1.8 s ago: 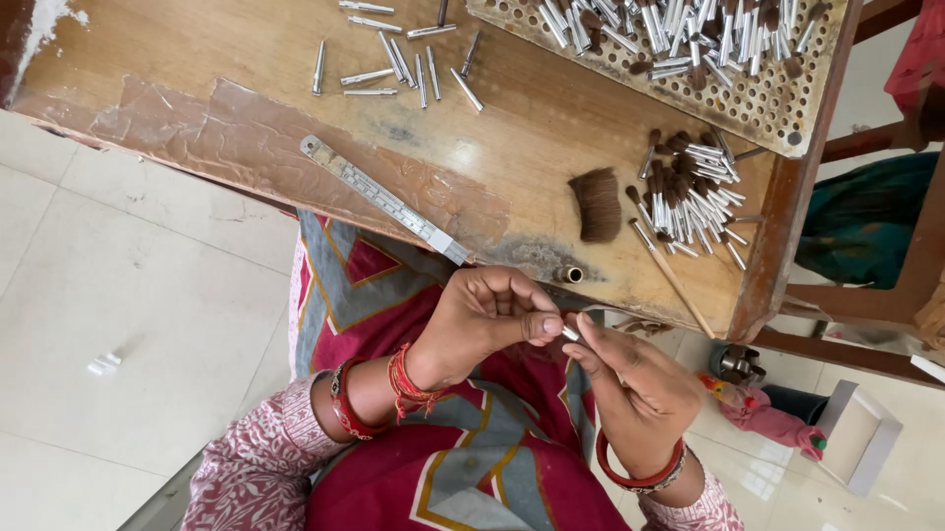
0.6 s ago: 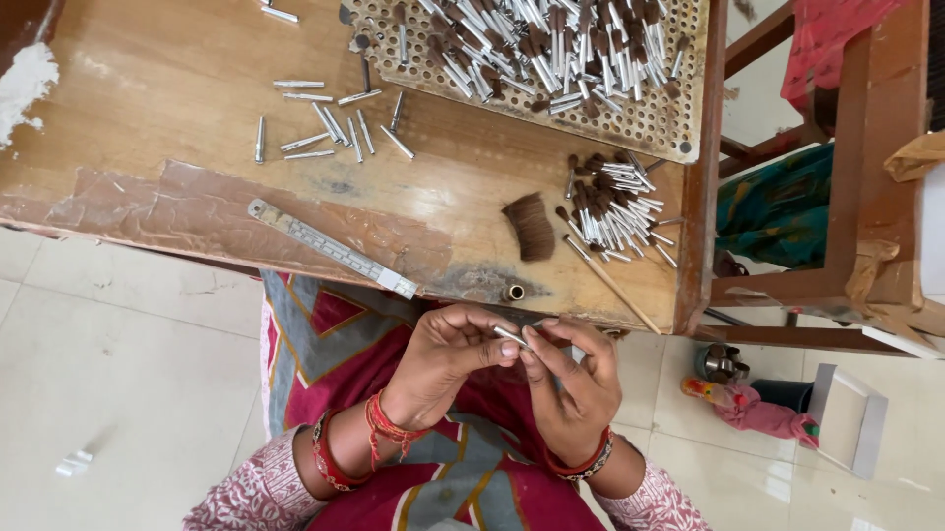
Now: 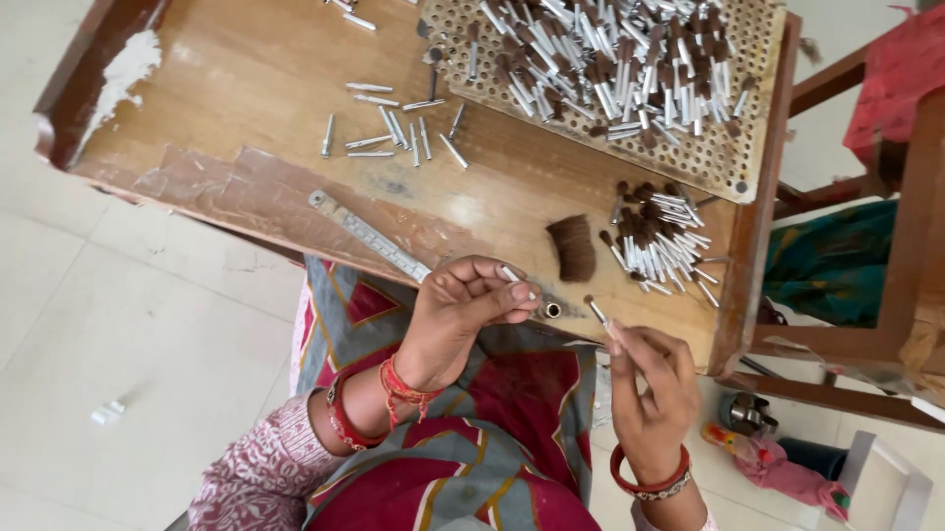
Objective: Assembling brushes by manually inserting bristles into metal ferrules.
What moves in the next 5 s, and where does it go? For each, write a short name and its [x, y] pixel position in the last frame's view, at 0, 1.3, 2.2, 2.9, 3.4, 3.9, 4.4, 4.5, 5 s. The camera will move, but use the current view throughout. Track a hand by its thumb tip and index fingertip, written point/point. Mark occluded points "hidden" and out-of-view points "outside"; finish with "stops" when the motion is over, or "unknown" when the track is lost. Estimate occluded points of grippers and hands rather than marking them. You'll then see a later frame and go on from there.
silver ferrule with brown bristles: [515, 280] [554, 324] [555, 342] [520, 328] [476, 300] [474, 302] [686, 258] hidden hidden
wooden-handled brush: [614, 333] [653, 296] stops
left hand: [513, 288]/[516, 279] [543, 341]/[542, 319] [545, 355]/[550, 338] [454, 332]/[464, 310] [415, 306]/[430, 273] [422, 310]/[439, 280] [551, 255]/[546, 223] [577, 244]/[574, 205] [583, 277]/[595, 253]
right hand: [615, 346]/[619, 322] [580, 333]/[587, 314] [567, 343]/[568, 334] [526, 341]/[527, 323] [486, 319]/[483, 298] [487, 321]/[479, 300] [674, 271]/[682, 254] [660, 293]/[658, 271] [627, 328]/[599, 304]

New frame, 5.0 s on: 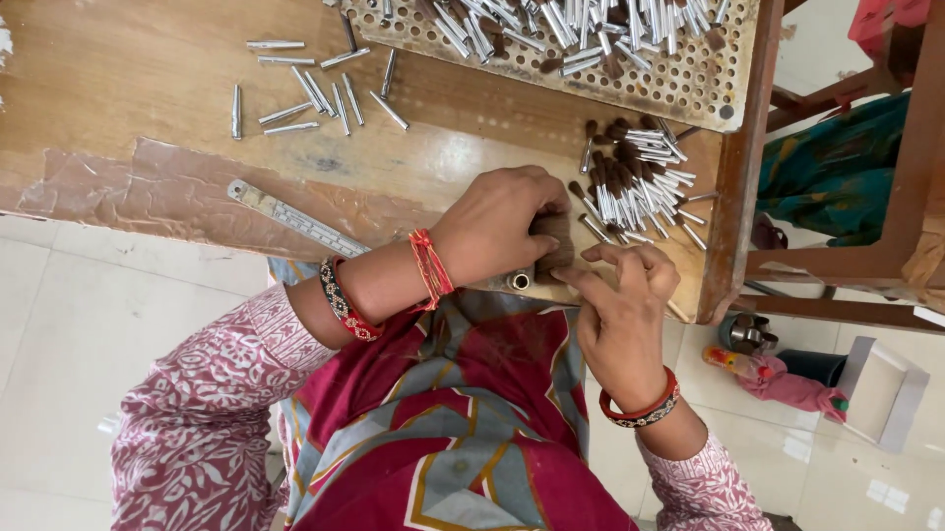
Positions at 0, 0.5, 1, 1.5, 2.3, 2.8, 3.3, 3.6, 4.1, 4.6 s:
small brass cup mould: [520, 280] [520, 280] [520, 280] [520, 280] [520, 280] [520, 280] [527, 299] [529, 296] [529, 309] [530, 308]
small tuft of brown bristles: hidden hidden hidden [545, 286] [532, 344] [538, 347] [544, 304] [535, 295] [535, 306] [536, 306]
left hand: [544, 246]/[554, 216] [548, 261]/[581, 184] [553, 275]/[573, 183] [539, 258]/[539, 179] [519, 345]/[522, 340] [522, 350]/[534, 351] [511, 308]/[518, 285] [513, 309]/[521, 288] [516, 319]/[521, 277] [509, 313]/[521, 252]
right hand: [597, 296]/[563, 274] [565, 293]/[568, 284] [570, 300]/[565, 292] [562, 301]/[555, 283] [544, 348]/[544, 342] [537, 357]/[541, 339] [555, 308]/[552, 296] [544, 308]/[548, 292] [536, 332]/[546, 292] [535, 316]/[538, 291]

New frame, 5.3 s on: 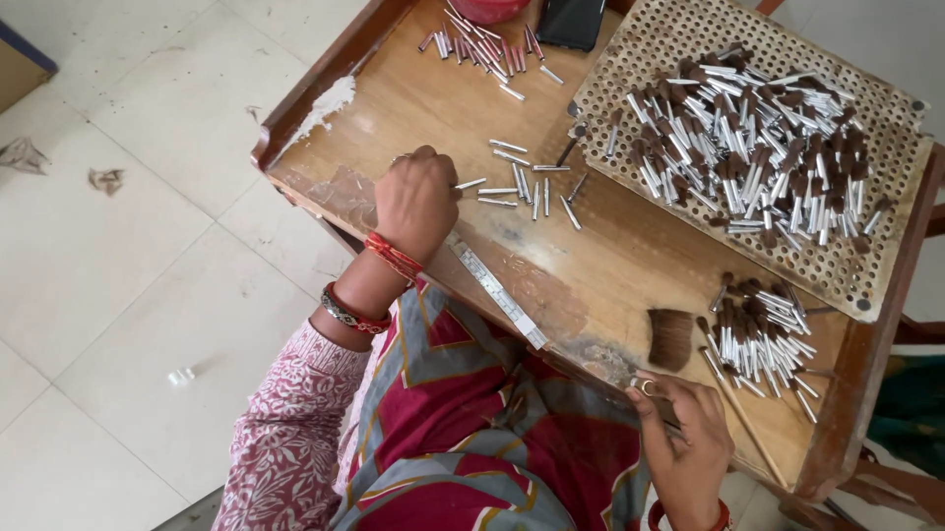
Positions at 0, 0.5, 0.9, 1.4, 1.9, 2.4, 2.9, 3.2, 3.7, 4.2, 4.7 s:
silver metal ferrule: [470, 184] [571, 243] stops
small tuft of brown bristles: [650, 386] [644, 383] [634, 389] [638, 388] [638, 385] [633, 386] [633, 428] [628, 434] [622, 429] [615, 430] [623, 428]
left hand: [455, 195]/[448, 190] [510, 244]/[531, 223] [603, 376]/[604, 339] [635, 405]/[629, 370] [619, 394]/[623, 375] [624, 398]/[620, 379] [617, 423]/[631, 430] [615, 432]/[627, 439] [603, 414]/[604, 417] [611, 427]/[610, 430] [580, 285]/[576, 286]
right hand: [637, 394]/[647, 374] [630, 389]/[639, 372] [626, 393]/[634, 376] [637, 407]/[643, 381] [631, 400]/[644, 370] [637, 394]/[638, 380] [645, 436]/[646, 422] [641, 444]/[644, 431] [626, 449]/[624, 426] [626, 445]/[629, 420] [645, 437]/[649, 418]

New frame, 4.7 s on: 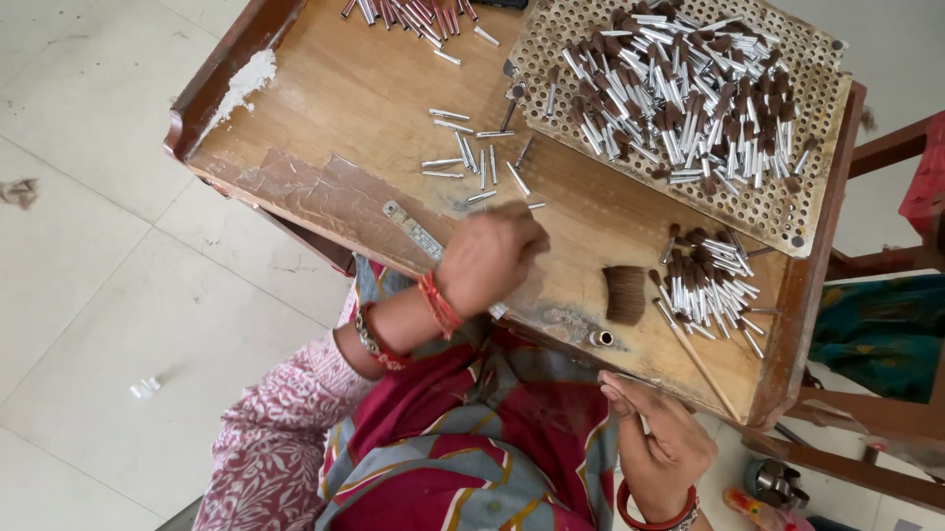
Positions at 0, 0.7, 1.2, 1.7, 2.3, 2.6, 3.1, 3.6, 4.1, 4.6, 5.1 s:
wooden-handled brush: [697, 360] [697, 360] [697, 360] [697, 360] [697, 360] [697, 360] [697, 360] [697, 360] [697, 360] [698, 346] [623, 382]
silver metal ferrule: [533, 207] [593, 357] [602, 384] [599, 384] [593, 373] [594, 376] [591, 369] [593, 373] [589, 377] [574, 317] [568, 314]
small tuft of brown bristles: [591, 384] [603, 379] [604, 399] [602, 395] [599, 387] [600, 388] [606, 388] [608, 390] hidden hidden hidden
left hand: [539, 250]/[535, 251] [582, 363]/[606, 347] [582, 372]/[587, 369] [578, 369]/[585, 368] [574, 368]/[577, 363] [576, 371]/[580, 366] [578, 374]/[580, 359] [573, 373]/[577, 366] [579, 385]/[578, 372] [563, 323]/[564, 313] [559, 319]/[560, 310]
right hand: [612, 390]/[614, 371] [620, 398]/[622, 386] [614, 399]/[620, 389] [609, 396]/[612, 380] [603, 395]/[609, 369] [600, 399]/[607, 368] [615, 408]/[620, 379] [605, 410]/[631, 378] [594, 398]/[608, 376] [693, 362]/[707, 349] [620, 392]/[622, 368]

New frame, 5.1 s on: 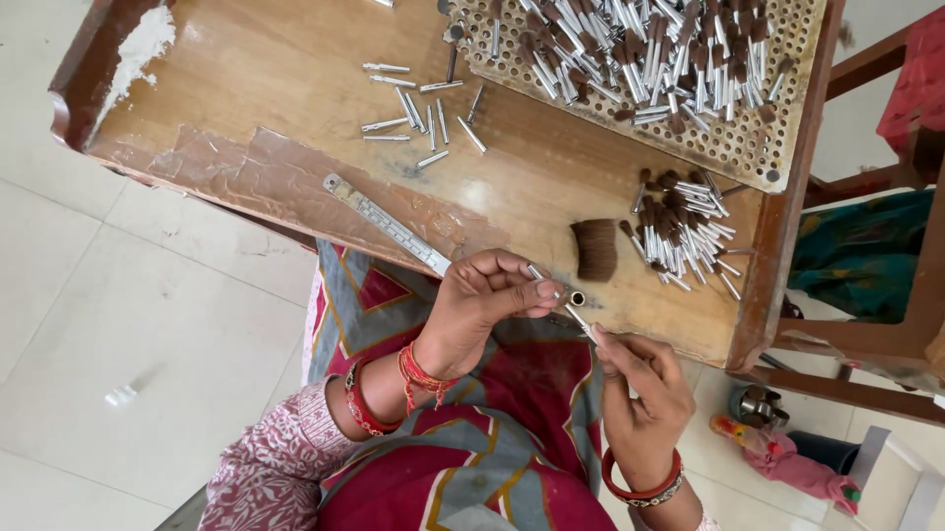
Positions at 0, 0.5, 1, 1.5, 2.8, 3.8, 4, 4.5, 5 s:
wooden-handled brush: [605, 347] [607, 350] [671, 298] stops
silver metal ferrule: [543, 282] [550, 287] [567, 321] [571, 331] [499, 304] [535, 294] [675, 257] hidden hidden
left hand: [536, 286]/[536, 276] [545, 302]/[544, 288] [560, 336]/[559, 316] [565, 348]/[565, 328] [427, 298]/[444, 263] [453, 303]/[451, 276] [492, 274]/[494, 248] [609, 256]/[619, 232] [615, 282]/[647, 211]
right hand: [604, 354]/[605, 331] [611, 352]/[611, 328] [604, 324]/[615, 308] [580, 337]/[585, 325] [509, 317]/[507, 299] [550, 311]/[547, 288] [668, 270]/[673, 250] [646, 331]/[620, 302] [624, 320]/[622, 301]

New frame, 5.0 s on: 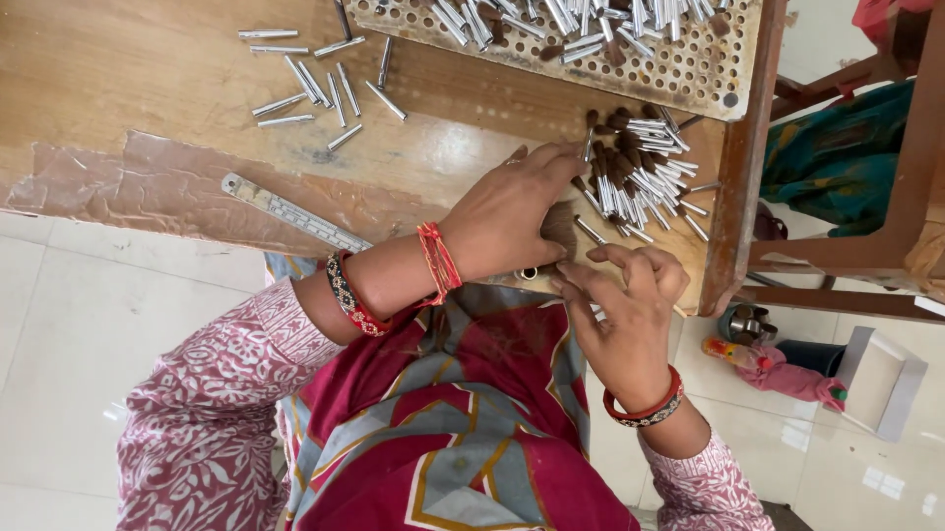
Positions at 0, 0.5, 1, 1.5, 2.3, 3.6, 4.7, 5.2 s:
small tuft of brown bristles: hidden hidden [547, 280] [545, 293] [542, 347] [539, 288] [522, 285] [531, 284]
left hand: [558, 250]/[581, 165] [552, 248]/[576, 170] [554, 228]/[563, 144] [467, 274]/[464, 233] [520, 339]/[519, 336] [514, 300]/[527, 282] [428, 232]/[415, 197] [431, 244]/[424, 224]
right hand: [573, 289]/[567, 270] [571, 285]/[571, 275] [561, 292]/[562, 276] [553, 307]/[548, 290] [530, 357]/[539, 318] [543, 302]/[546, 282] [521, 296]/[523, 275] [519, 293]/[527, 272]

